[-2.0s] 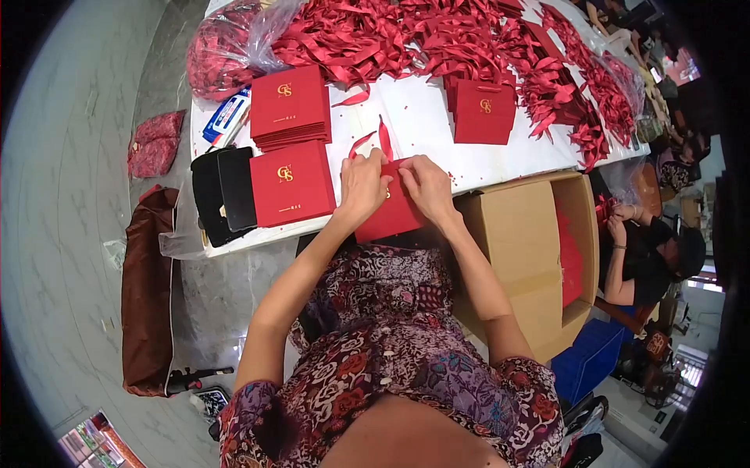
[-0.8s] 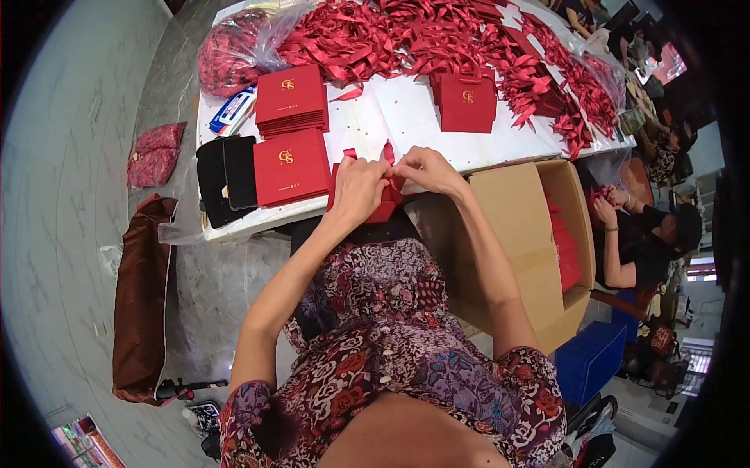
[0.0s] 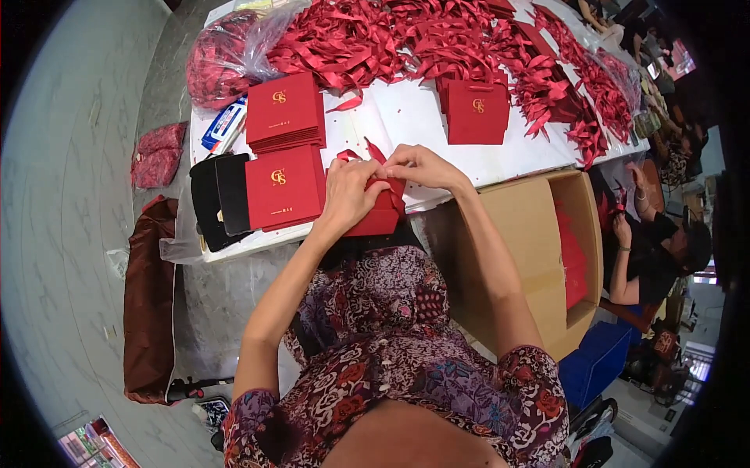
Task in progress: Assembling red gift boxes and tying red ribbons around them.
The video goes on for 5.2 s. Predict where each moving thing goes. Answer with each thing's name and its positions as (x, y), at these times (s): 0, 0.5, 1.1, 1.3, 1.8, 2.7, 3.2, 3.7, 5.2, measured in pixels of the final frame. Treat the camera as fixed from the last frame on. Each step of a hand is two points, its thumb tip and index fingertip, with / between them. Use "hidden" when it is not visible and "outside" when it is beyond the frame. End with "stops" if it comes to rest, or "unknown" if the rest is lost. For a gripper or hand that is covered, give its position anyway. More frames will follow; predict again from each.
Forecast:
red paper gift bag with gold logo: (375, 204) (383, 205) (373, 186) (363, 183) (367, 182) (382, 189) (392, 190) (392, 189) (390, 206)
red satin ribbon: (395, 193) (403, 192) (412, 184) (395, 165) (386, 177) (411, 155) (409, 156) (407, 158) (384, 191)
left hand: (387, 184)/(380, 176) (400, 190)/(392, 183) (381, 150)/(374, 141) (404, 182)/(392, 168) (361, 189)/(365, 183) (372, 192)/(362, 166) (363, 180)/(353, 165) (357, 177)/(355, 168) (370, 179)/(361, 170)
right hand: (386, 173)/(379, 171) (385, 149)/(383, 156) (401, 176)/(413, 187) (388, 151)/(396, 163) (401, 165)/(405, 148) (381, 171)/(386, 168) (372, 172)/(379, 171) (370, 175)/(378, 173) (377, 164)/(380, 161)

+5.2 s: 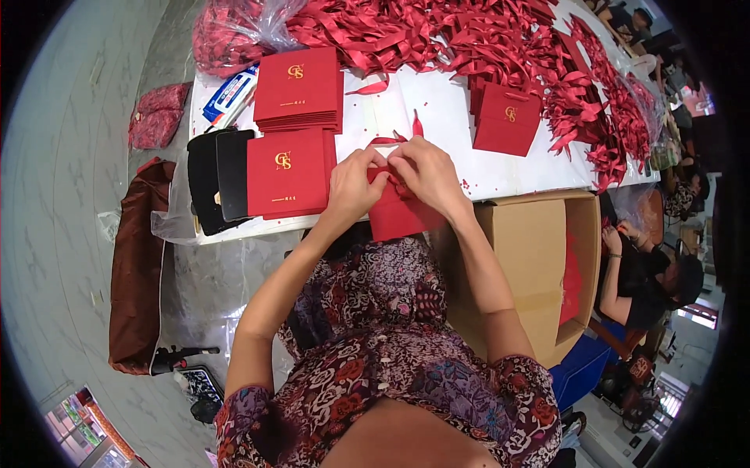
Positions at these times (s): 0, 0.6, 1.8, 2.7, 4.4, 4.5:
red paper gift bag with gold logo: (404, 204) (392, 203) (396, 208) (405, 189) (511, 136) (511, 136)
red satin ribbon: (401, 187) (407, 206) (400, 182) (420, 173) hidden hidden
left hand: (387, 172)/(378, 161) (380, 171)/(386, 168) (393, 148)/(387, 146) (404, 183)/(390, 155) (335, 202)/(313, 167) (337, 204)/(314, 167)
right hand: (397, 158)/(400, 155) (385, 161)/(386, 168) (397, 136)/(397, 138) (433, 116)/(427, 119) (382, 107)/(377, 97) (374, 104)/(370, 94)

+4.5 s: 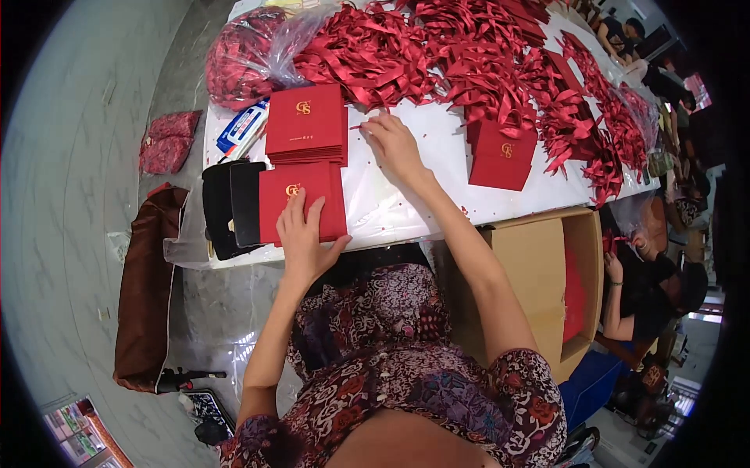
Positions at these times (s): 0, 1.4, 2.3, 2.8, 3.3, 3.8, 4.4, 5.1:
red paper gift bag with gold logo: (299, 202) (374, 230) (382, 245) (389, 239) (392, 243) (394, 247) (405, 226) (402, 211)
red satin ribbon: (367, 125) (406, 154) (410, 161) (415, 160) (419, 166) (401, 194) (412, 185) (411, 192)
left hand: (341, 232)/(320, 198) (383, 205)/(377, 184) (386, 207)/(391, 197) (388, 201)/(385, 191) (396, 210)/(398, 204) (403, 218)/(396, 211) (403, 190)/(400, 183) (384, 217)/(389, 215)
right hand: (374, 137)/(370, 127) (394, 199)/(401, 195) (394, 206)/(403, 202) (400, 191)/(404, 188) (398, 202)/(402, 206) (399, 171)/(401, 176) (418, 200)/(426, 204) (425, 185)/(428, 173)

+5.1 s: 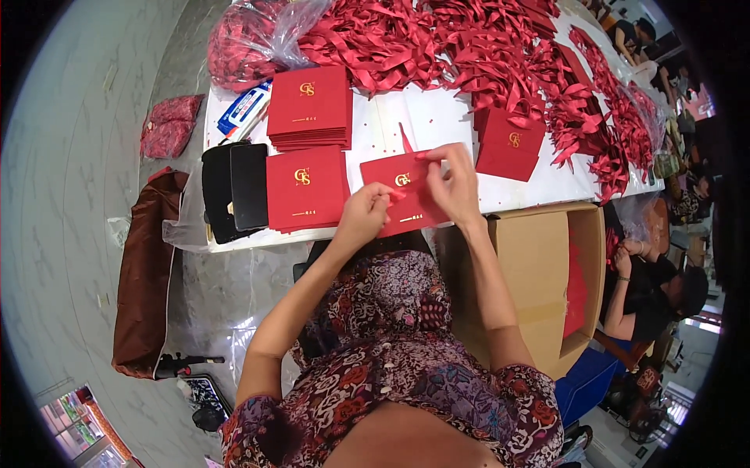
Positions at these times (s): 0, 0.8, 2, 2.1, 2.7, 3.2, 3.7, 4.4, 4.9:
red paper gift bag with gold logo: (405, 192) (408, 199) (415, 196) (415, 198) (412, 205) (406, 216) (400, 214) (400, 213) (395, 208)
red satin ribbon: (415, 173) (438, 155) (439, 154) (438, 155) (440, 172) (434, 210) (424, 197) (416, 195) (405, 181)
left hand: (388, 198)/(392, 196) (379, 178)/(374, 162) (378, 176)/(380, 169) (381, 177)/(383, 169) (387, 175)/(386, 173) (399, 186)/(399, 180) (389, 177)/(381, 172) (387, 158)/(383, 157) (384, 155)/(376, 141)
right hand: (429, 166)/(432, 155) (394, 173)/(401, 170) (397, 181)/(406, 179) (397, 180)/(407, 178) (390, 184)/(395, 179) (405, 176)/(407, 180) (399, 144)/(403, 150) (399, 149)/(401, 153) (406, 144)/(412, 141)

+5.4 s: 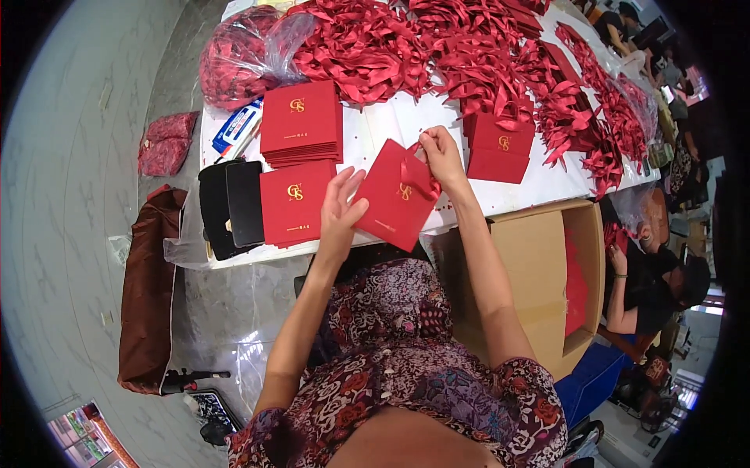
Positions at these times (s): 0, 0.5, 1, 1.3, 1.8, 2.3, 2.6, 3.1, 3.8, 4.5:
red paper gift bag with gold logo: (396, 195) (378, 202) (389, 206) (387, 203) (390, 206) (391, 206) (387, 210) (391, 215) stops
red satin ribbon: (415, 175) (400, 157) (387, 159) stops
red satin ribbon: hidden hidden (426, 95) (404, 125) (407, 152) (434, 203) (413, 182) (459, 216) (422, 210) (420, 212)
red satin ribbon: hidden hidden hidden hidden (413, 129) (426, 145) stops
left hand: (372, 199)/(359, 173) (375, 217)/(371, 205) (401, 234)/(409, 203) (392, 188)/(393, 166) (403, 161)/(410, 163) (394, 187)/(392, 165) (395, 188)/(392, 168) (395, 190)/(396, 177) (403, 200)/(409, 193) (399, 185)/(390, 176)
right hand: (420, 134)/(419, 138) (407, 119)/(406, 123) (421, 104)/(429, 108) (409, 149)/(416, 148) (416, 159)/(420, 159) (426, 178)/(425, 180) (410, 181)/(414, 177) (406, 181)/(411, 178) (408, 189)/(426, 197) (415, 212)/(425, 206)

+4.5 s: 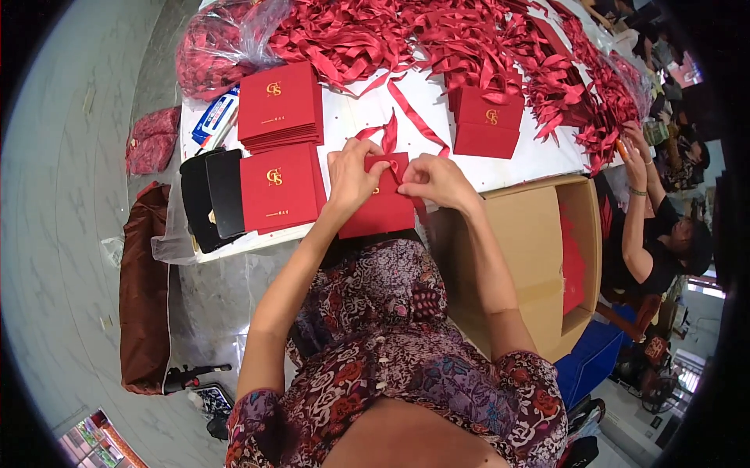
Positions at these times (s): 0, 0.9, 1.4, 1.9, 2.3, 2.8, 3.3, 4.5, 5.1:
red paper gift bag with gold logo: (375, 197) (387, 178) (387, 183) (393, 183) (395, 182) (395, 184) (395, 185) (389, 207) (383, 208)
red satin ribbon: (408, 191) (410, 178) (394, 149) (399, 143) (402, 145) (401, 146) (404, 149) (388, 193) (390, 203)
left hand: (385, 163)/(375, 154) (396, 202)/(399, 200) (367, 174)/(365, 170) (359, 182)/(351, 161) (356, 173)/(354, 158) (353, 174)/(356, 162) (358, 174)/(360, 166) (373, 179)/(362, 173) (368, 181)/(363, 177)
right hand: (403, 190)/(413, 183) (408, 124)/(415, 128) (370, 187)/(371, 171) (371, 171)/(378, 166) (371, 170)/(380, 166) (373, 173)/(380, 168) (378, 177)/(387, 172) (377, 160)/(379, 158) (358, 153)/(357, 159)

